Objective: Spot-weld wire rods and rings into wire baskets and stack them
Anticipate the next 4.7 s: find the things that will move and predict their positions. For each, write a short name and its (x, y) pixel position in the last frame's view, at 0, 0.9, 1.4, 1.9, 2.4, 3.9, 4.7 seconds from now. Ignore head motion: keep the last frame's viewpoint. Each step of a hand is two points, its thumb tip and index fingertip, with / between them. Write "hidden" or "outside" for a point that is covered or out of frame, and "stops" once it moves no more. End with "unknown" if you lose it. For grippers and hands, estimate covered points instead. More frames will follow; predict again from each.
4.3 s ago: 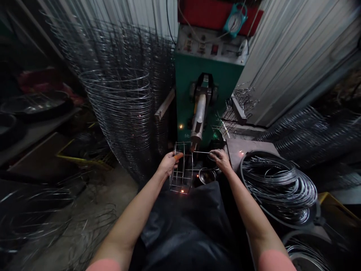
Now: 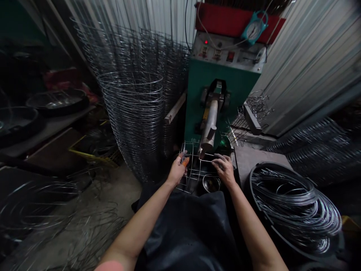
round wire basket frame: (191, 169) (182, 184) (181, 199) (177, 209) (189, 212) (187, 195) (192, 177)
curved wire rod: (212, 154) (206, 168) hidden hidden hidden hidden hidden
curved wire rod: (210, 161) (206, 179) hidden hidden hidden hidden hidden
left hand: (190, 157)/(187, 151) (179, 175)/(177, 165) (175, 177)/(177, 173) (163, 189)/(169, 182) (167, 187)/(178, 192) (185, 192)/(180, 184) (194, 167)/(187, 166)
right hand: (213, 162)/(211, 162) (207, 181)/(206, 181) (200, 176)/(200, 176) (233, 225)/(228, 204) (206, 249)/(197, 240) (216, 181)/(216, 177) (212, 159)/(214, 159)

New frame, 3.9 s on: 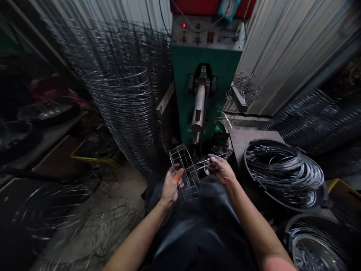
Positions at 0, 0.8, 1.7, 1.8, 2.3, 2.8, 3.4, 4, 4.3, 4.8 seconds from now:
round wire basket frame: (186, 173) (189, 159) (189, 157) (188, 156) (188, 153) (189, 154) (189, 156) (180, 177) (166, 194) (159, 210)
left hand: (183, 170)/(179, 166) (189, 149)/(184, 150) (188, 147)/(183, 148) (187, 147)/(182, 147) (186, 142)/(181, 144) (187, 141)/(184, 144) (187, 142)/(184, 145) (157, 169)/(164, 160) (144, 180)/(154, 167) (125, 196)/(143, 175)
right hand: (210, 158)/(210, 156) (206, 140)/(208, 141) (206, 138)/(208, 137) (206, 137)/(207, 136) (203, 134)/(205, 134) (204, 134)/(206, 135) (204, 135)/(205, 136) (242, 165)/(240, 155) (262, 188)/(230, 162) (239, 184)/(224, 168)

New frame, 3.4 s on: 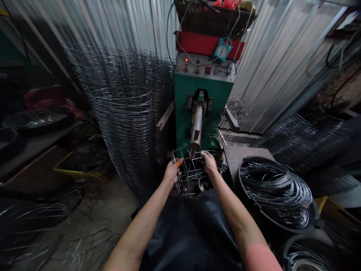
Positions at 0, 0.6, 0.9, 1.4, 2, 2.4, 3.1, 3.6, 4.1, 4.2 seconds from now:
round wire basket frame: (185, 172) (177, 195) (163, 214) (155, 233) outside (187, 245) (189, 243) (190, 231) (192, 228) (193, 226)
left hand: (184, 158)/(181, 160) (153, 186)/(161, 176) (140, 199)/(150, 184) (119, 217)/(139, 192) (144, 190)/(158, 156) (175, 163)/(179, 153) (183, 170)/(188, 165) (184, 163)/(189, 159) (186, 161)/(189, 160) (186, 161)/(190, 160)
right hand: (201, 152)/(202, 153) (237, 182)/(234, 173) (256, 207)/(226, 181) (235, 203)/(221, 187) (221, 180)/(212, 163) (209, 165)/(203, 155) (203, 172)/(197, 164) (203, 164)/(198, 159) (202, 162)/(197, 160) (201, 162)/(197, 161)

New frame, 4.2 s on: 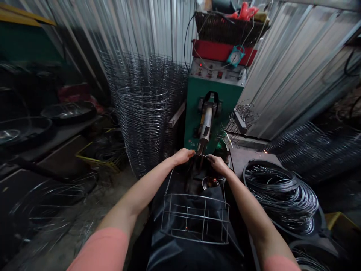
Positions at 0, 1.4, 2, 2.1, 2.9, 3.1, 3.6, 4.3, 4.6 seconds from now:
round wire basket frame: (196, 216) (193, 220) (202, 229) (208, 235) (189, 204) (189, 203) (187, 205) (182, 196) (186, 196)
short bent wire piece: hidden hidden hidden hidden hidden hidden hidden outside (297, 255)
left hand: (194, 157)/(197, 156) (193, 157)/(192, 159) (179, 175)/(179, 172) (169, 198)/(169, 203) (184, 206)/(177, 200) (181, 202)/(176, 198) (182, 212)/(176, 202) (182, 209)/(175, 194) (186, 206)/(177, 195)
right hand: (207, 159)/(203, 158) (213, 165)/(212, 165) (216, 246)/(217, 249) (225, 234)/(226, 240) (257, 230)/(257, 222) outside outside outside (292, 252)/(287, 247)

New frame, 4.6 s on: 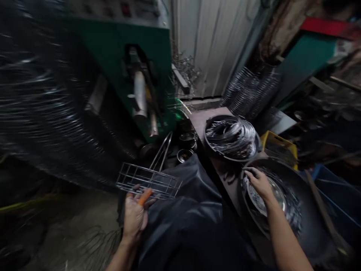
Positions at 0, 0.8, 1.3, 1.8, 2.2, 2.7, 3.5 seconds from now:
round wire basket frame: (149, 181) (138, 177) (137, 171) (138, 170) (137, 168) (135, 167) (144, 181)
short bent wire piece: (246, 171) (160, 143) (154, 137) (152, 134) hidden hidden hidden
left hand: (151, 191)/(139, 186) (135, 184)/(127, 179) (131, 176)/(125, 173) (132, 170)/(125, 169) (133, 171)/(126, 171) (132, 169)/(123, 169) (154, 211)/(137, 184)
right hand: (243, 171)/(241, 169) (157, 142)/(161, 148) (153, 137)/(157, 141) (150, 133)/(155, 137) (159, 157)/(160, 159) (158, 161)/(157, 163) (162, 164)/(162, 169)

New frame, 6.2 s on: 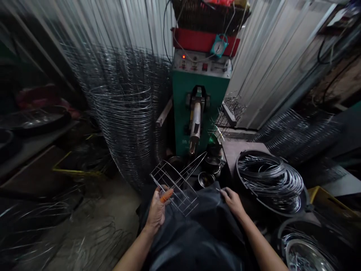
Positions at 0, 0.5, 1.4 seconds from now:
short bent wire piece: (220, 190) (197, 159) (194, 154)
left hand: (169, 190)/(165, 187) (168, 189)/(166, 187) (170, 179)/(167, 180)
right hand: (220, 190)/(221, 195) (198, 158)/(199, 165) (195, 153)/(196, 158)

